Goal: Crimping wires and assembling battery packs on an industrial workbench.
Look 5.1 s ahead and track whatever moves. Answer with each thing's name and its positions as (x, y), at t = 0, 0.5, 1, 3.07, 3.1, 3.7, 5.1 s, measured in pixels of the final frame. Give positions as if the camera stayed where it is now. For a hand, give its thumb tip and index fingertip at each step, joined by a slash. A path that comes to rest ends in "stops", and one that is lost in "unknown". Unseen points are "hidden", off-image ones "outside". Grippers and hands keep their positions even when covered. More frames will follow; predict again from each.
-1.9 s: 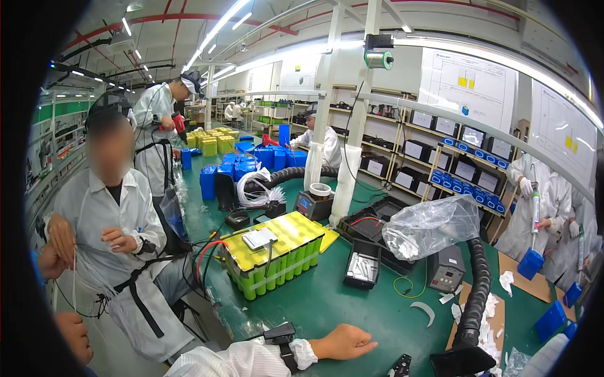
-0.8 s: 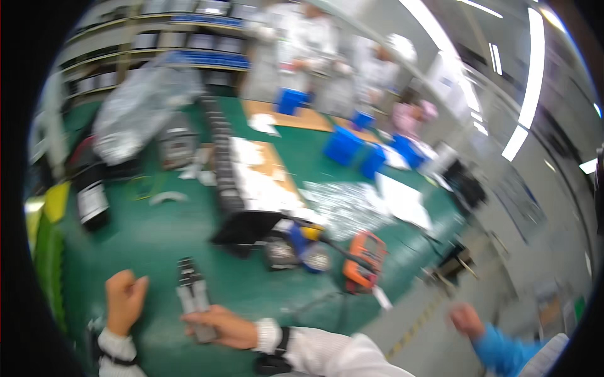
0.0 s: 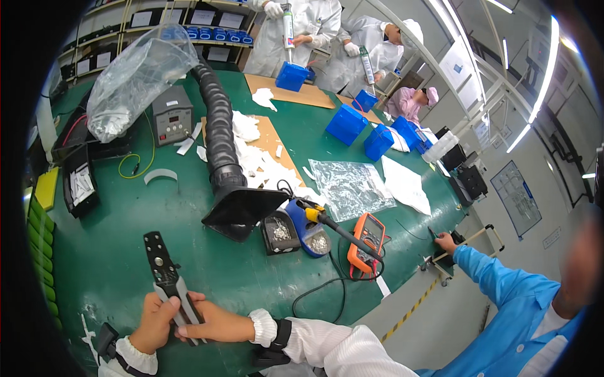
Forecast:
black and grey wire crimping pliers: (171, 287) (148, 276) (157, 275) (174, 307) (174, 307) (174, 307) (190, 279)
thin black wire: hidden hidden hidden hidden hidden (138, 305) (159, 350)
left hand: (176, 299)/(192, 300) (149, 281)/(162, 282) (153, 285)/(146, 274) (177, 267)/(182, 271) (181, 271)/(190, 280) (100, 241)/(114, 256) (155, 282)/(154, 284)
right hand: (182, 330)/(177, 321) (175, 326)/(169, 321) outside/(263, 368) (422, 246)/(419, 245) (422, 246)/(419, 245) (174, 358)/(162, 358) (187, 311)/(180, 302)

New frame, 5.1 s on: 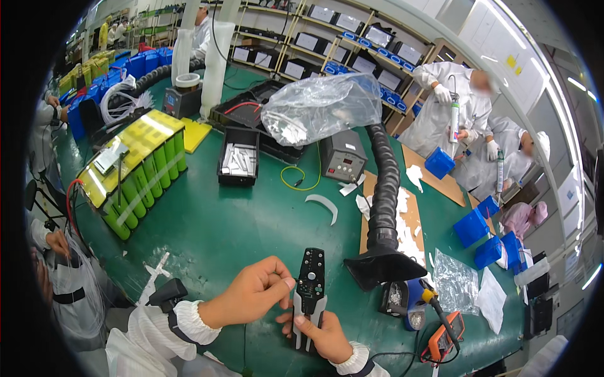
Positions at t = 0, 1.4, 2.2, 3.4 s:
left hand: (290, 284)/(286, 284) (293, 295)/(284, 296) stops
right hand: (295, 318)/(286, 307) (288, 331)/(288, 312) (290, 329)/(288, 314) (289, 327)/(284, 321)

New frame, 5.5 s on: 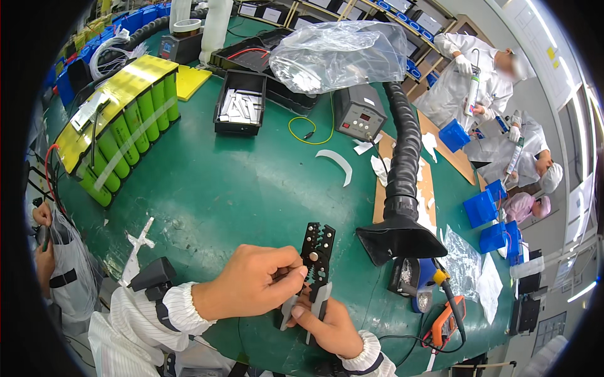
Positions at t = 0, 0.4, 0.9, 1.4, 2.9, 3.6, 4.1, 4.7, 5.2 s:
black and grey wire crimping pliers: (312, 281) (312, 280) (313, 281) (313, 281) (292, 275) (303, 277) (325, 263) stops
thin black wire: (239, 324) (238, 323) (240, 325) (241, 325) (306, 284) (312, 309) (286, 310) (257, 282) (255, 285)
left hand: (298, 271)/(289, 276) (298, 271)/(288, 276) (299, 273)/(291, 277) (302, 275)/(294, 278) (277, 257)/(269, 272) (281, 264)/(267, 274) (249, 207)/(241, 239) (216, 182)/(215, 216) (215, 182)/(212, 217)
right hand: (296, 307)/(290, 297) (296, 309)/(288, 294) (294, 310)/(288, 300) (292, 308)/(292, 300) (288, 307)/(300, 287) (310, 305)/(324, 279) (306, 294)/(309, 283) (305, 295)/(308, 283) unknown

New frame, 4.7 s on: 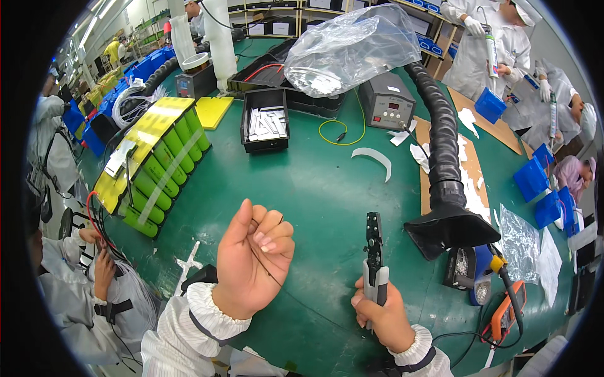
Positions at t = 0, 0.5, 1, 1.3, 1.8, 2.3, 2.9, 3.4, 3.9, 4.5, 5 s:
black and grey wire crimping pliers: (375, 265) (374, 265) (373, 265) (357, 271) (358, 268) (355, 274) (357, 279) (356, 268) (395, 247) (394, 253) (394, 253)
thin black wire: (286, 292) (285, 295) (296, 302) (294, 290) (301, 312) stops
left hand: (248, 200)/(250, 233) (246, 201)/(247, 234) (256, 204)/(250, 238) (308, 231)/(301, 231) (328, 277)/(340, 249) (338, 273)/(335, 245) (342, 273)/(343, 267) (311, 234)/(310, 235) (289, 217)/(300, 230) (329, 225)/(326, 217) (329, 254)/(328, 243)

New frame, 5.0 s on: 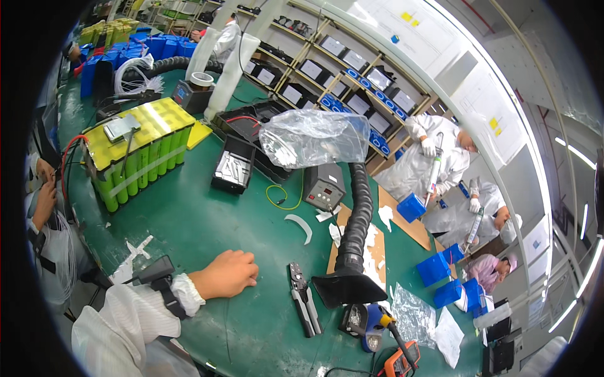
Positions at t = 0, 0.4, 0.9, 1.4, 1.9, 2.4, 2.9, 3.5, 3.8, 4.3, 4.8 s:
thin black wire: (227, 316) (250, 314) (219, 315) (253, 316) (253, 320) (250, 322) (246, 316) (302, 292) (311, 279) (294, 292) (294, 297)
left hand: (254, 285)/(254, 277) (271, 292)/(270, 298) (264, 305)/(265, 308) (264, 304)/(266, 306) (264, 304)/(267, 306) (264, 303)/(265, 305) (264, 299)/(264, 300) (268, 300)/(272, 303) (261, 284)/(267, 281) (253, 281)/(262, 279) (256, 280)/(261, 279)
right hand: outside (282, 310)/(287, 293) (282, 299)/(272, 293) (281, 295)/(268, 291) (276, 296)/(275, 283) (278, 294)/(284, 286) (277, 293)/(272, 281) (382, 277)/(377, 274) (407, 281)/(402, 278) (378, 272)/(374, 271) (373, 271)/(368, 272)

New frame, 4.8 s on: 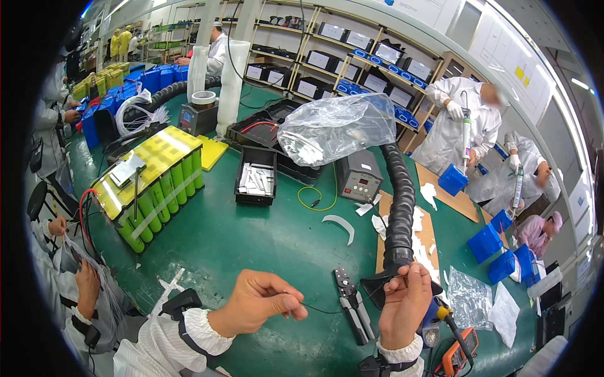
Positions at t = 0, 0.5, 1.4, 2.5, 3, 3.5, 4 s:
thin black wire: (336, 312) (306, 318) (322, 285) (313, 284) stops
left hand: (291, 302)/(297, 298) (266, 253)/(270, 267) (316, 286)/(315, 277) (309, 281)/(306, 278) (309, 285)/(306, 283) stops
right hand: (420, 266)/(415, 267) (369, 293)/(365, 284) (335, 285)/(335, 281) (323, 286)/(321, 289) stops

